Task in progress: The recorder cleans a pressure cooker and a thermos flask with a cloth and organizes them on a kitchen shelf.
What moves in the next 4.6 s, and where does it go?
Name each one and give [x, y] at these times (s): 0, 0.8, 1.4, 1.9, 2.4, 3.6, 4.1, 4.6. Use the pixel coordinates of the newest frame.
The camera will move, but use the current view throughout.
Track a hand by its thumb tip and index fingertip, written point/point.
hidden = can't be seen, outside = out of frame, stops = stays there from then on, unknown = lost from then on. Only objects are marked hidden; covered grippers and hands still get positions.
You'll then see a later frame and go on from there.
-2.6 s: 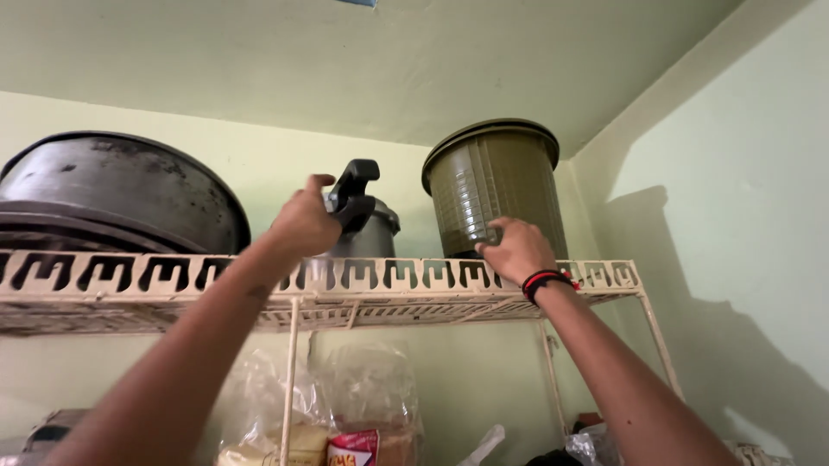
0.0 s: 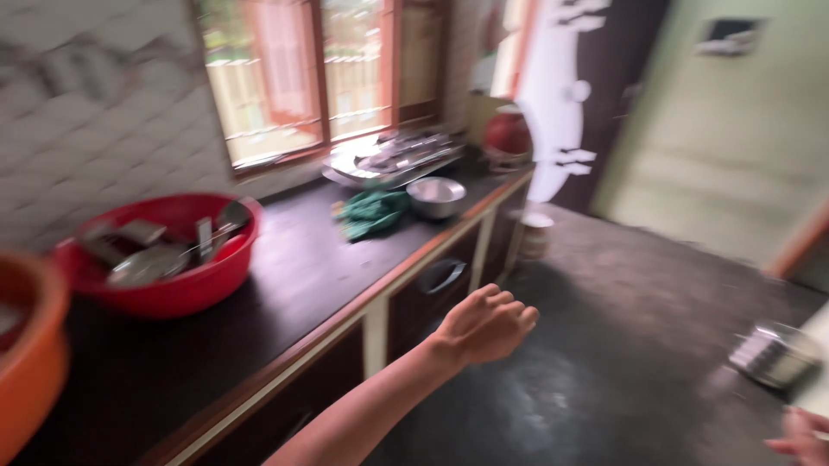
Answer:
green cloth with yellow trim: [372, 212] [372, 212] [377, 209] [302, 232] [299, 215] [295, 212] [307, 201] [291, 212]
left hand: [522, 326]/[516, 327] [276, 336]/[266, 327] [235, 315]/[216, 313] [230, 312]/[219, 310] [297, 253]/[274, 246] [278, 208]/[275, 196] [268, 198]/[272, 183] [267, 196]/[261, 197]
right hand: [737, 392]/[734, 390] [392, 277]/[389, 270] [379, 234]/[374, 222] [312, 213]/[310, 222] [320, 205]/[317, 214] [313, 223]/[309, 234] [304, 225]/[295, 222] [301, 199]/[289, 204]

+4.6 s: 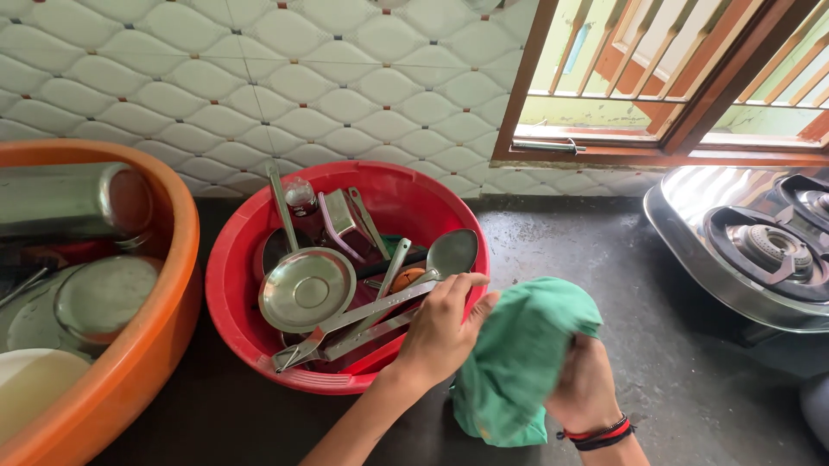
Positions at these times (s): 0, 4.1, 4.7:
green cloth with yellow trim: [521, 356] hidden [313, 346]
steel thermos flask with black handle: [65, 201] outside outside
left hand: [492, 297]/[483, 282] outside outside

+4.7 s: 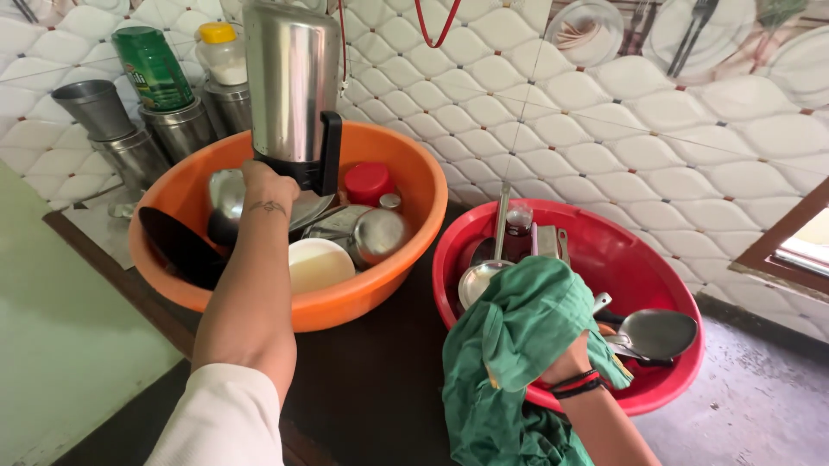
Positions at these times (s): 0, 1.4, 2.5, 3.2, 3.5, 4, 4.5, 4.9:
green cloth with yellow trim: [518, 343] outside outside outside outside outside outside outside
steel thermos flask with black handle: [293, 97] outside outside outside outside outside outside outside
left hand: [247, 155]/[265, 146] outside outside outside outside outside outside outside
right hand: [563, 290]/[527, 277] outside outside outside outside outside outside outside

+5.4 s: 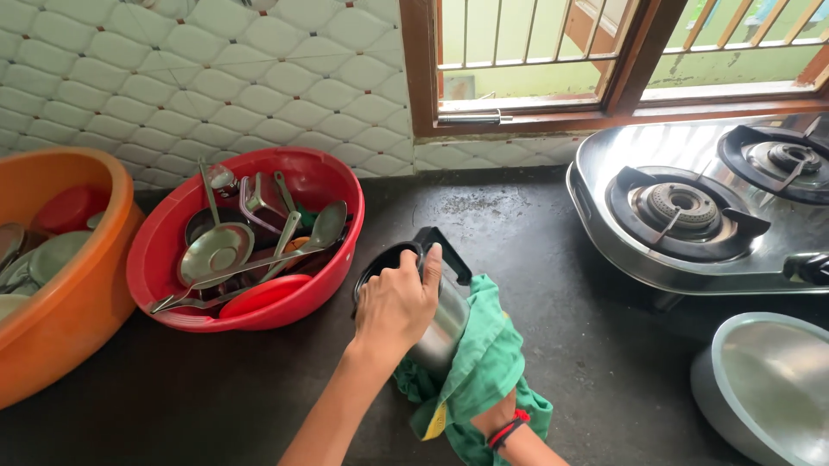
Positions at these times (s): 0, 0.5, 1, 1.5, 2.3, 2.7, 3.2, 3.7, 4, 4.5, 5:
green cloth with yellow trim: [482, 365] [484, 341] [474, 344] [493, 398] [487, 389] [479, 380] [477, 384] [481, 407] [508, 350] [487, 369] [494, 340]
steel thermos flask with black handle: [430, 311] [423, 299] [422, 309] [437, 343] [435, 337] [442, 334] [428, 335] [431, 351] [416, 345] [425, 349] [429, 347]
left hand: [435, 253]/[419, 275] [477, 277]/[444, 296] [448, 275]/[434, 294] [440, 298]/[421, 306] [457, 306]/[433, 327] [476, 328]/[442, 342] [451, 284]/[422, 289] [428, 308]/[406, 310] [408, 294]/[393, 298] [438, 279]/[425, 292] [440, 277]/[432, 293]
right hand: [451, 352]/[467, 307] [429, 337]/[437, 325] [437, 332]/[439, 311] [469, 395]/[483, 353] [460, 383]/[463, 357] [440, 377]/[450, 352] [441, 384]/[451, 351] [463, 369]/[458, 351] [529, 301]/[495, 298] [473, 271]/[475, 282] [472, 301]/[480, 297]

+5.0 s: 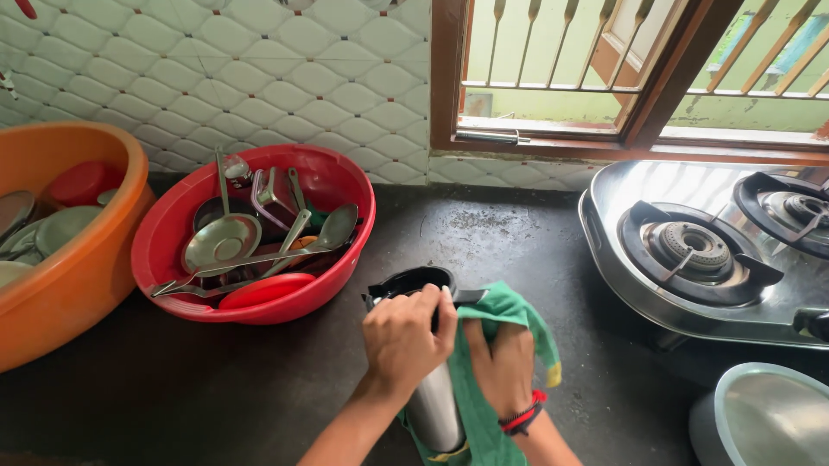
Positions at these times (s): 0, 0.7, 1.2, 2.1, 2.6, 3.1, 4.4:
green cloth with yellow trim: [492, 362] [498, 367] [494, 416] [490, 409] [451, 429] [439, 382] [456, 415]
steel thermos flask with black handle: [427, 362] [433, 368] [436, 374] [416, 371] [395, 366] [388, 403] [382, 399]
left hand: [446, 293]/[435, 308] [457, 293]/[442, 318] [459, 286]/[441, 308] [405, 291]/[394, 291] [405, 294]/[384, 271] [389, 301]/[393, 274] [362, 327]/[355, 296]
right hand: [473, 320]/[481, 316] [493, 321]/[490, 303] [499, 365]/[513, 333] [468, 399]/[470, 379] outside/[408, 432] [415, 378]/[411, 341] [408, 369]/[410, 357]

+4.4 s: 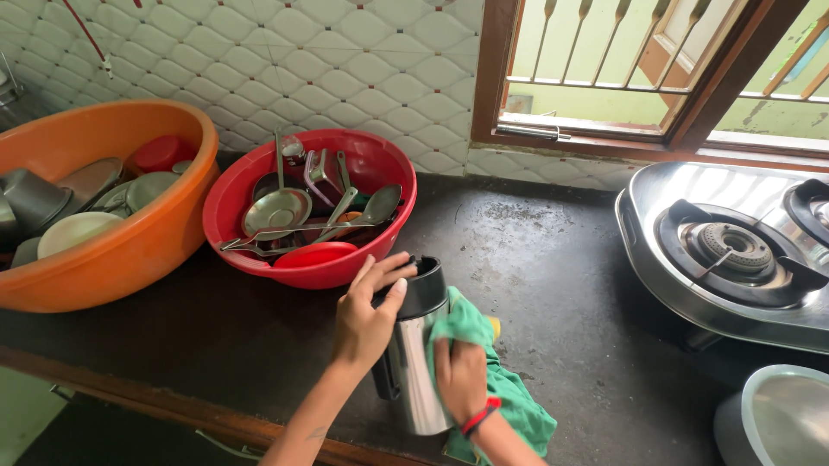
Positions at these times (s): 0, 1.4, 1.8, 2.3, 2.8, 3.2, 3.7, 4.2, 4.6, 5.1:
green cloth with yellow trim: [486, 369] [493, 403] [494, 397] [491, 392] [486, 421] [498, 422] [493, 382] [426, 328] [494, 252] [547, 279]
steel thermos flask with black handle: [420, 347] [479, 319] [478, 321] [474, 316] [484, 323] [489, 318] [559, 265] [547, 301] [533, 312] [520, 337]
left hand: [407, 283]/[401, 256] [476, 318]/[459, 294] [421, 370]/[423, 325] [419, 364]/[418, 356] [483, 323]/[455, 315] [464, 281]/[452, 301] [491, 398]/[468, 368] [388, 283]/[385, 266] [443, 255]/[431, 241] [497, 313]/[486, 287]
right hand: [441, 333]/[443, 323] [516, 338]/[501, 338] [499, 369]/[525, 332] [468, 340]/[505, 293] [489, 389]/[523, 349] [500, 334]/[527, 288] [553, 288]/[598, 257] [578, 316]/[588, 288] [573, 277]/[571, 251] [559, 294]/[552, 274]

